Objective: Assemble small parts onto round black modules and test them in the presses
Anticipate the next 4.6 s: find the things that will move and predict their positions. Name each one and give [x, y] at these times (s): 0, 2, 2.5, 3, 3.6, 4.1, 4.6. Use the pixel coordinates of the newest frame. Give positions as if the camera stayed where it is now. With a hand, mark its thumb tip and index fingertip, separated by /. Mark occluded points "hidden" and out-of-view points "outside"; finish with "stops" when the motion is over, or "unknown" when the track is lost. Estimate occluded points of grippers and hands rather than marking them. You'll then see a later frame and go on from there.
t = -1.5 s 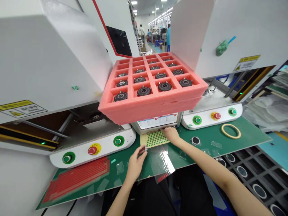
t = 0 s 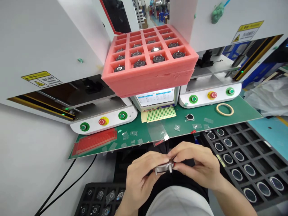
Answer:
round black module with silver rim: [165, 167] hidden [119, 29] hidden hidden hidden hidden
round black module with silver rim: [190, 116] [190, 116] [190, 116] [190, 116] [188, 116] [175, 145] [175, 161]

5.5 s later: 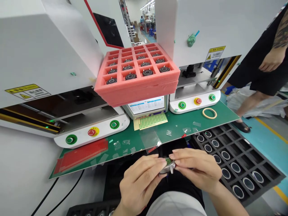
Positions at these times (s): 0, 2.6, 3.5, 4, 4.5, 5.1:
round black module with silver rim: hidden hidden hidden outside outside [153, 208]
left hand: [162, 171]/[167, 167] [121, 56]/[127, 52] outside outside outside outside/[152, 200]

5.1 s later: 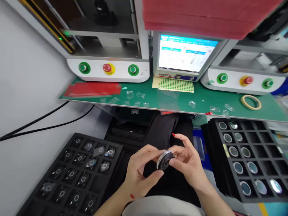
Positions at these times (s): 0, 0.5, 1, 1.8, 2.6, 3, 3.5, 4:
round black module with silver rim: [165, 160] [162, 156] [173, 158] [175, 158] [165, 143] [160, 148] [168, 154] [177, 155]
left hand: [164, 170]/[167, 152] [171, 179]/[166, 146] [178, 170]/[176, 147] [178, 168]/[177, 146] [164, 149]/[169, 135] [161, 147]/[168, 149] [169, 158]/[176, 151] [177, 160]/[182, 149]
right hand: [168, 161]/[173, 137] [179, 152]/[182, 149] [176, 170]/[179, 170] [175, 162]/[179, 167] [194, 149]/[193, 155] [188, 150]/[188, 158] [171, 155]/[166, 143] [178, 152]/[174, 146]

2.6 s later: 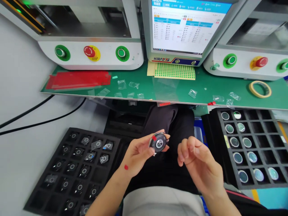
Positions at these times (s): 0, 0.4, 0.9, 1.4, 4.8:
round black module with silver rim: [158, 143] [152, 148] [160, 154] [170, 156] hidden
left hand: [157, 149]/[163, 132] [154, 146]/[162, 148] [164, 158]/[171, 151] [172, 161]/[179, 148] unknown
right hand: [192, 149]/[192, 155] [185, 149]/[185, 157] [166, 156]/[160, 142] [173, 153]/[170, 145] unknown

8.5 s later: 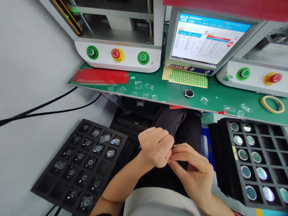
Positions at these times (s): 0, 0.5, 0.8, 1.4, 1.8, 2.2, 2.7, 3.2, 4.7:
round black module with silver rim: [90, 162] [90, 162] [90, 162] [90, 163] [90, 164] [118, 150] [167, 158] [172, 154] [179, 156]
left hand: [164, 140]/[166, 152] [126, 140]/[130, 142] [91, 161]/[87, 162] [93, 163]/[89, 164] [92, 162]/[89, 167] [121, 151]/[120, 148] [171, 175]/[170, 147] [176, 170]/[175, 144] [182, 172]/[183, 147]
right hand: [167, 158]/[168, 161] [181, 153]/[182, 153] [178, 148]/[178, 149] [174, 152]/[174, 153] [172, 157]/[172, 159] [168, 154]/[166, 150] [173, 155]/[175, 133] [178, 162]/[179, 165] [181, 164]/[186, 157]

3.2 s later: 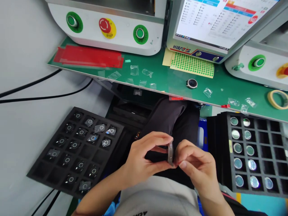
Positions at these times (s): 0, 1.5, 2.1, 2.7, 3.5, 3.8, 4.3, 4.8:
round black module with silver rim: [171, 153] [179, 156] [167, 143] [171, 150] [181, 154] [189, 156] [176, 160] [176, 163]
left hand: [174, 167]/[174, 142] [180, 171]/[184, 146] [165, 141]/[173, 140] [174, 155]/[181, 148] [180, 162]/[189, 148] [181, 162]/[198, 151] [179, 146]/[183, 159] [175, 145]/[182, 164]
right hand: [176, 160]/[178, 163] [180, 164]/[186, 156] [199, 154]/[202, 156] [175, 154]/[176, 138] [183, 155]/[182, 142] [190, 158]/[191, 149] [174, 176]/[195, 153] [170, 180]/[199, 156]

